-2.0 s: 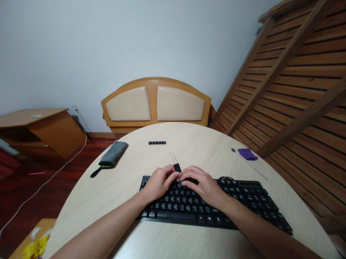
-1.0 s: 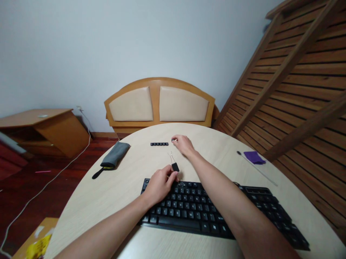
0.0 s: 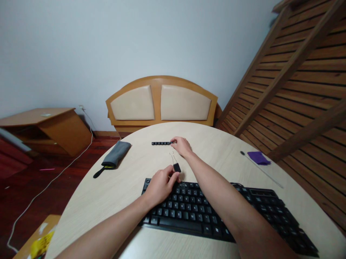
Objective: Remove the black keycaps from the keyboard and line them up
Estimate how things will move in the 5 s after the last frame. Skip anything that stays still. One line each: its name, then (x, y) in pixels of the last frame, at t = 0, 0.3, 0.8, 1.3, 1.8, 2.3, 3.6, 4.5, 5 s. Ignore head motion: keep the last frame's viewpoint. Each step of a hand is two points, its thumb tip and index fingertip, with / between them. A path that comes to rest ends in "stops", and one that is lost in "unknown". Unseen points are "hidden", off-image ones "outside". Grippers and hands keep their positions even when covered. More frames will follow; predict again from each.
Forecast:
black binder clip: (177, 168) (176, 168) (177, 168) (177, 168) (178, 168) (181, 172) (190, 180) (184, 172) (184, 172)
left hand: (179, 172)/(178, 179) (179, 172)/(179, 179) (179, 172)/(178, 180) (179, 172)/(178, 180) (180, 173)/(179, 180) (184, 177)/(184, 182) (191, 184)/(188, 189) (188, 178)/(187, 185) (187, 177)/(186, 186)
right hand: (172, 145)/(171, 142) (171, 145)/(171, 142) (171, 145)/(171, 142) (171, 145)/(171, 142) (180, 153)/(180, 142) (196, 186)/(192, 185) (195, 187)/(192, 185) (195, 188)/(191, 184) (192, 190)/(190, 180)

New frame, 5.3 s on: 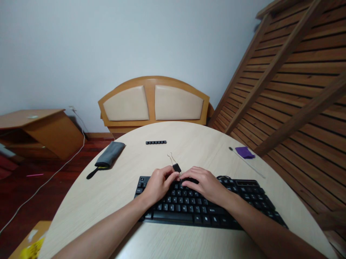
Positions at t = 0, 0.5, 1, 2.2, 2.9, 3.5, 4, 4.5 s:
black keycap: (181, 178) (186, 168) (176, 138) (168, 141) stops
right hand: (183, 185)/(179, 181) (187, 168)/(185, 168) (175, 140)/(175, 138) (169, 143)/(167, 141) (169, 143)/(168, 140) (189, 162)/(187, 163) (192, 190)/(188, 180) (187, 191)/(183, 179)

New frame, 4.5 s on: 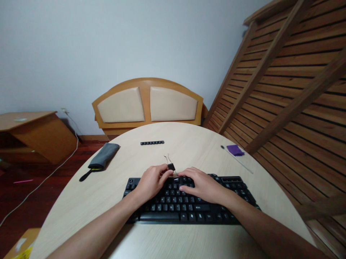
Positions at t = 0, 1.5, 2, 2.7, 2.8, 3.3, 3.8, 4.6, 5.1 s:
black keycap: hidden hidden (175, 178) (173, 178) (173, 177) (173, 143) (167, 141) stops
right hand: (180, 188)/(177, 177) (177, 182)/(176, 178) (177, 183)/(175, 178) (175, 182)/(173, 178) (175, 182)/(174, 179) (173, 146)/(171, 144) (168, 143)/(167, 141) stops

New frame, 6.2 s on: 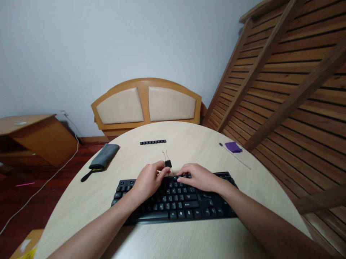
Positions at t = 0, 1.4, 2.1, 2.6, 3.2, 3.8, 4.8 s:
black binder clip: (168, 164) (173, 171) (168, 164) stops
black keycap: hidden hidden hidden (174, 173) (172, 174) (175, 165) (171, 140)
left hand: (169, 168)/(168, 175) (173, 175)/(171, 181) (170, 167)/(170, 176) (170, 168)/(170, 175) (171, 171)/(170, 178) (170, 168)/(170, 175) (170, 168)/(170, 176)
right hand: (178, 180)/(176, 178) (177, 179)/(176, 178) (176, 178)/(174, 177) (177, 179)/(174, 171) (175, 178)/(174, 177) (178, 167)/(177, 167) (172, 141)/(171, 140)

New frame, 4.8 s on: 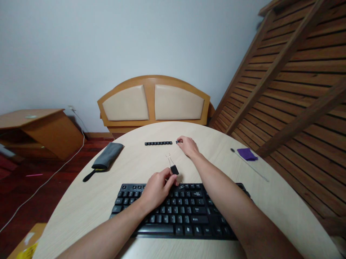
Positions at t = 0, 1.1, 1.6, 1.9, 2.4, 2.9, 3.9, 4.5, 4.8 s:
black binder clip: (174, 170) (174, 170) (174, 170) (174, 170) (176, 171) (179, 176) (181, 178) (176, 172) (177, 173)
black keyboard: (186, 209) (186, 209) (186, 209) (186, 209) (186, 209) (184, 209) (179, 212) stops
left hand: (177, 175)/(176, 183) (177, 175)/(176, 183) (177, 175)/(176, 183) (177, 175)/(176, 183) (179, 176)/(178, 184) (181, 181)/(180, 189) (182, 183)/(179, 190) (179, 177)/(177, 185) (180, 178)/(179, 185)
right hand: (178, 143)/(177, 141) (175, 144)/(174, 142) (174, 144)/(173, 141) (174, 144)/(174, 141) (183, 159)/(182, 156) (192, 188)/(188, 185) (183, 190)/(182, 189) (183, 189)/(181, 186) (185, 192)/(182, 183)

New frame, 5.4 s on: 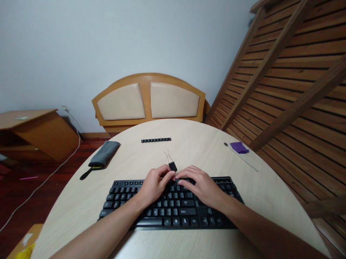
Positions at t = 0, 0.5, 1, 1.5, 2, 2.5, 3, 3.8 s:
black keycap: (177, 180) (184, 158) (174, 125) (174, 137) (173, 138) stops
right hand: (179, 182)/(176, 180) (185, 161)/(182, 156) (176, 128)/(173, 125) (175, 139)/(173, 137) (175, 140)/(173, 138) (174, 140)/(173, 138) stops

